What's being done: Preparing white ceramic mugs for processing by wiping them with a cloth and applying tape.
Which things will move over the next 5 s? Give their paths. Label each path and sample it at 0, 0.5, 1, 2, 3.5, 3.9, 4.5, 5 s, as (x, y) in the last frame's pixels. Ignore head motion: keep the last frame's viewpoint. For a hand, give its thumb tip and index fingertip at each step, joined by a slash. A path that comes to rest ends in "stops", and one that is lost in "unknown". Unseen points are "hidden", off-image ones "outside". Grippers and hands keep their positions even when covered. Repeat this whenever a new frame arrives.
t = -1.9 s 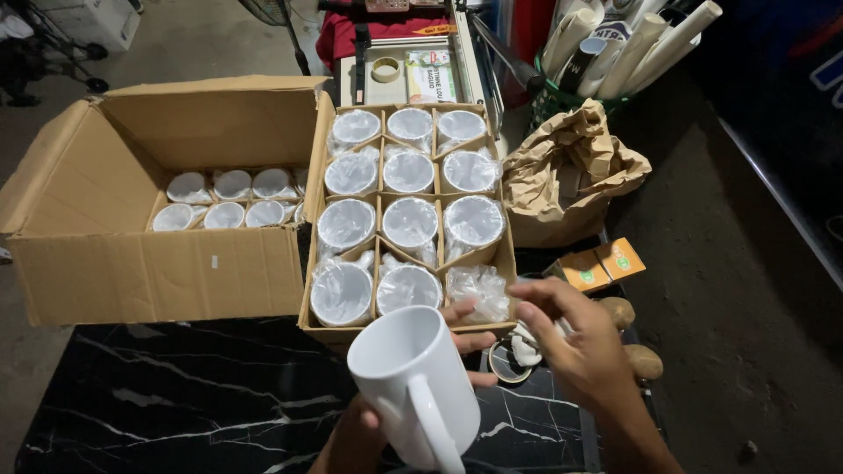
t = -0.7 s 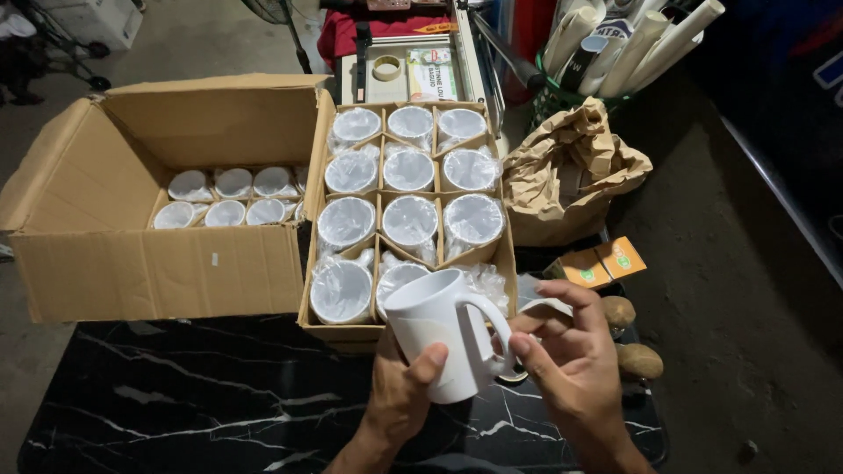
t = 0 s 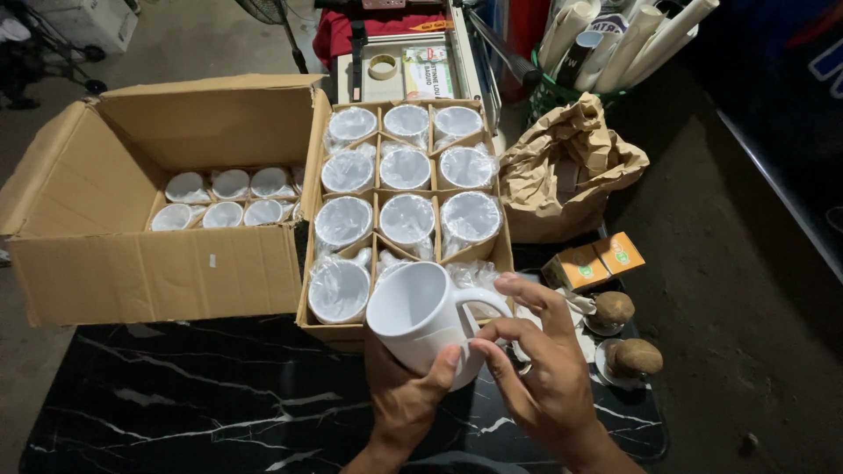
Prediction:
white ceramic mug: (427, 325) (425, 327) (433, 336) (411, 348) (424, 346) (474, 287) (437, 296) (451, 294)
white ceramic mug: (393, 269) (393, 269) (393, 269) (393, 269) (393, 269) (393, 269) (393, 269) (358, 303)
clear plastic bag: (390, 265) (390, 265) (390, 265) (390, 265) (390, 265) (390, 265) (390, 265) (360, 298)
left hand: (458, 353)/(416, 311) (459, 356)/(409, 312) (464, 381)/(409, 323) (390, 347)/(442, 306) (499, 367)/(431, 277) (457, 315)/(442, 259) (398, 312)/(384, 280) (361, 306)/(354, 281)
right hand: (475, 349)/(482, 336) (468, 347)/(481, 334) (486, 338)/(485, 334) (488, 396)/(498, 325) (528, 350)/(533, 260) (508, 331)/(504, 237) (469, 340)/(448, 265) (430, 320)/(410, 313)

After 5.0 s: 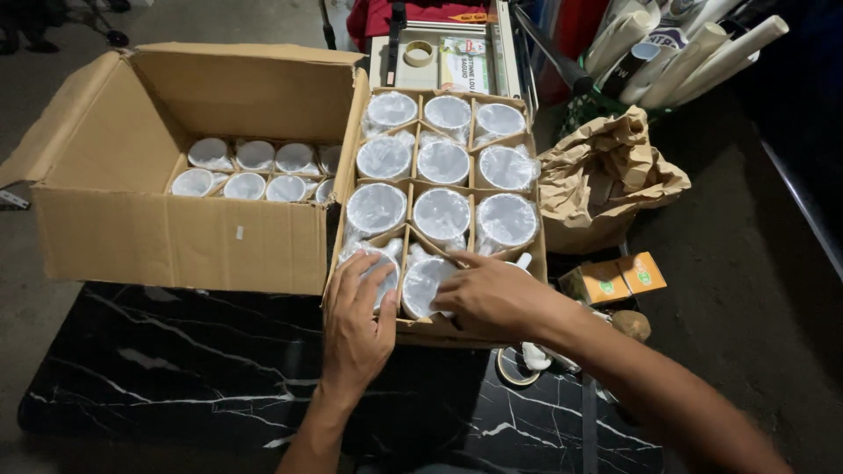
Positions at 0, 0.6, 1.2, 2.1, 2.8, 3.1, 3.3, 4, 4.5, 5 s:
white ceramic mug: (427, 286) (448, 292) (485, 323) (512, 330) (580, 299) (630, 288) (624, 284) (597, 302) (585, 319) (583, 339)
clear plastic bag: (424, 280) (443, 279) (474, 299) (447, 296) (483, 336) (442, 287) (458, 272) (467, 286) (466, 271) (466, 271)
left hand: (392, 291)/(388, 266) (375, 293)/(368, 260) (408, 296)/(421, 275) (370, 257)/(380, 249) (480, 351)/(448, 291) (420, 288)/(418, 290) (433, 282)/(431, 272) (472, 296)/(466, 268) (522, 402)/(527, 310) (514, 379)/(494, 292)
right hand: (455, 312)/(434, 303) (499, 315)/(474, 325) (477, 373)/(469, 349) (512, 360)/(487, 329) (554, 352)/(546, 310) (606, 329)/(586, 300) (608, 316)/(590, 283) (569, 352)/(572, 320) (531, 390)/(525, 350) (519, 406)/(521, 352)

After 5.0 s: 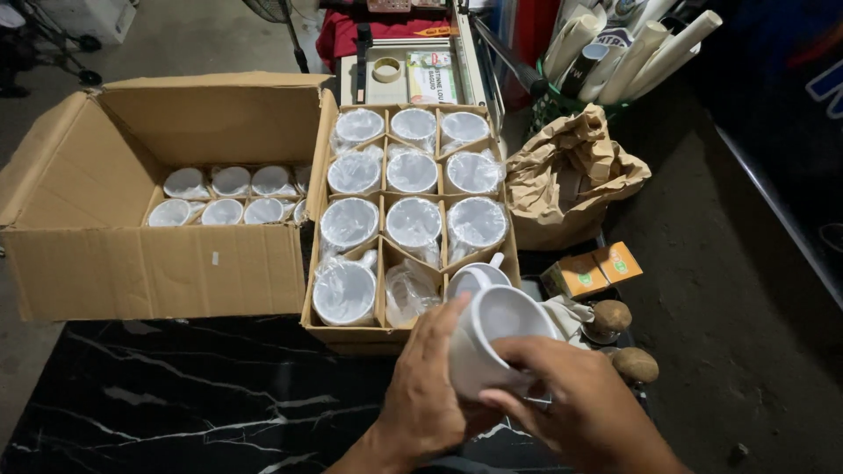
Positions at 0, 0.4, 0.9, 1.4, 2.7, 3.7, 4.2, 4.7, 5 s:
white ceramic mug: (501, 342) (458, 340) (462, 348) (451, 351) (472, 333) (463, 334) stops
left hand: (489, 383)/(461, 298) (446, 382)/(455, 315) (445, 382)/(466, 320) (408, 369)/(466, 335) (474, 350)/(461, 293) (439, 359)/(473, 311) (459, 355)/(463, 297) (461, 352)/(468, 304) (466, 350)/(467, 302)
right hand: (493, 410)/(492, 356) (541, 348)/(548, 291) (521, 351)/(538, 280) (535, 333)/(557, 270) (540, 343)/(530, 347) (554, 368)/(525, 350) (531, 343)/(522, 353) stops

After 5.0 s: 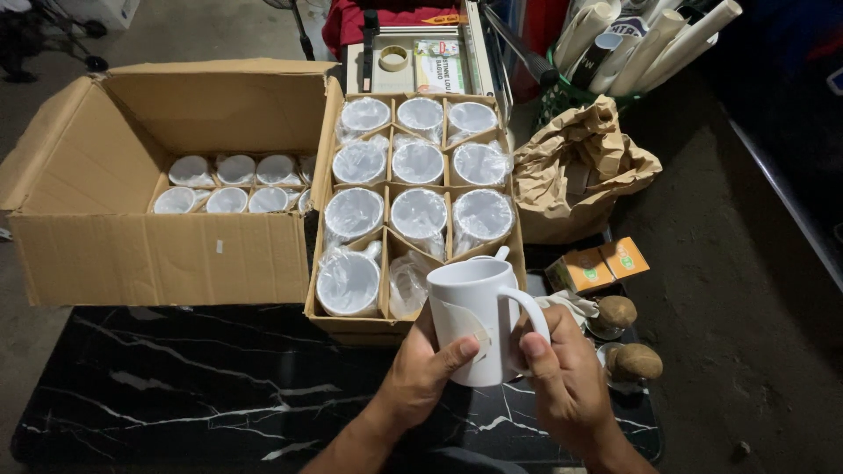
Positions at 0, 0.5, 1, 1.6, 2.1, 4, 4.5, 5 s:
white ceramic mug: (473, 321) (465, 320) (462, 321) (449, 339) (440, 357) (431, 342) (422, 334) (438, 320)
left hand: (473, 343)/(475, 295) (484, 352)/(454, 293) (484, 364)/(456, 298) (425, 337)/(472, 309) (432, 333)/(483, 334) (382, 445)/(452, 420) (370, 314)/(452, 295) (423, 334)/(418, 284)
right hand: (535, 338)/(525, 344) (506, 325)/(519, 330) (482, 349)/(521, 320) (516, 368)/(505, 321) (508, 387)/(505, 361) (450, 427)/(446, 336) (507, 419)/(463, 379) (506, 353)/(505, 319)

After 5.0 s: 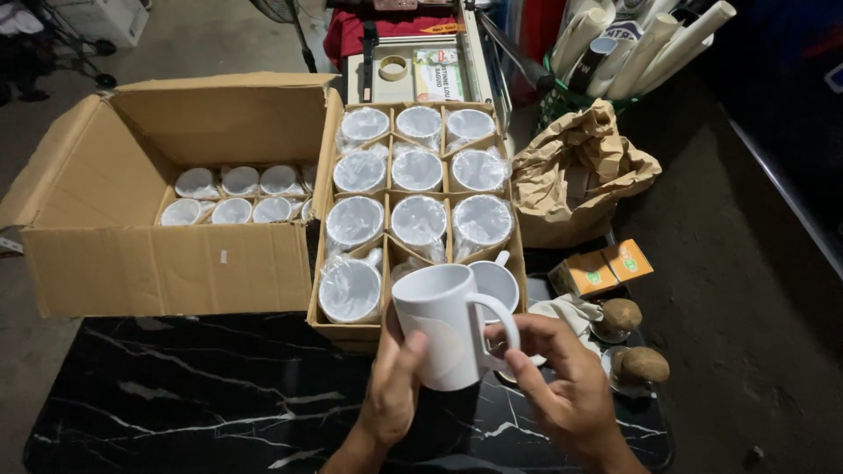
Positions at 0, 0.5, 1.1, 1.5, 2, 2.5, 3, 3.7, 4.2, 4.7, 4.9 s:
white ceramic mug: (440, 327) (417, 394) (426, 306) (429, 278) (410, 293) (414, 273) stops
white ceramic mug: (350, 290) (350, 290) (350, 290) (350, 290) (350, 290) (350, 290) (345, 282) (318, 302) (313, 297) (318, 305) (309, 309)
clear plastic bag: (346, 280) (346, 280) (346, 280) (346, 280) (346, 280) (346, 280) (341, 275) (319, 291) (347, 305) (347, 311) (362, 317)
left hand: (424, 340)/(419, 291) (447, 411)/(394, 335) (439, 350)/(444, 323) (327, 283)/(322, 259) (319, 287)/(324, 262) (298, 283)/(314, 259) (272, 289)/(304, 256) (227, 294)/(276, 255) (245, 306)/(273, 258) (241, 302)/(282, 257) (227, 296)/(283, 258)
right hand: (507, 359)/(506, 324) (505, 391)/(496, 354) (456, 359)/(462, 266) (452, 311)/(441, 231) (416, 342)/(391, 260) (354, 321)/(347, 308) (368, 305)/(362, 312) (337, 365)/(338, 333) (392, 328)/(395, 305) (387, 332)/(386, 310) (439, 278)/(435, 276)

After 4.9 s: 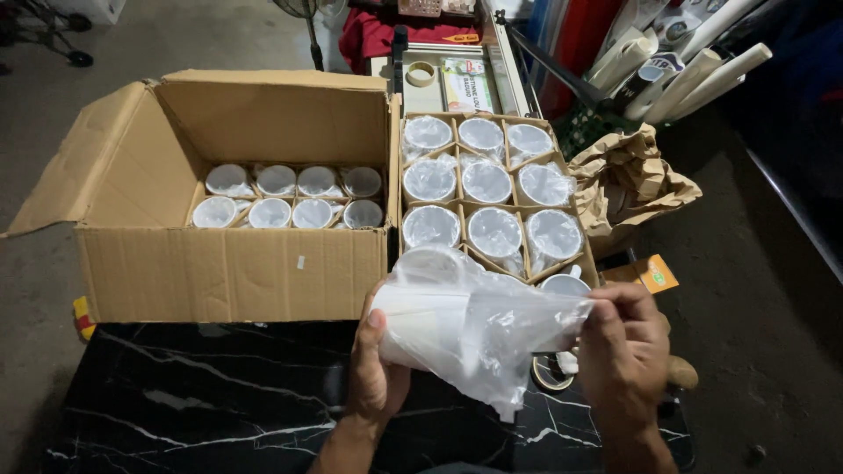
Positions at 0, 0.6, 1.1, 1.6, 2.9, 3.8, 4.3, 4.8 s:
white ceramic mug: (425, 327) (457, 320) (484, 320) (496, 298) (508, 315) (484, 340) (465, 321) (467, 315)
clear plastic bag: (494, 336) (512, 338) (402, 300) (432, 329) (419, 289) stops
left hand: (371, 315)/(400, 276) (408, 322)/(415, 274) (329, 284)/(338, 284) (429, 341)/(413, 290) (494, 345)/(444, 249) (474, 364)/(453, 302) (465, 349)/(444, 300) (472, 353)/(432, 291)
right hand: (591, 302)/(583, 299) (483, 372)/(479, 347) (528, 334)/(491, 314) (553, 310)/(517, 287) (575, 307)/(532, 299) (516, 360)/(486, 322) (485, 368)/(484, 338) (495, 358)/(487, 337)

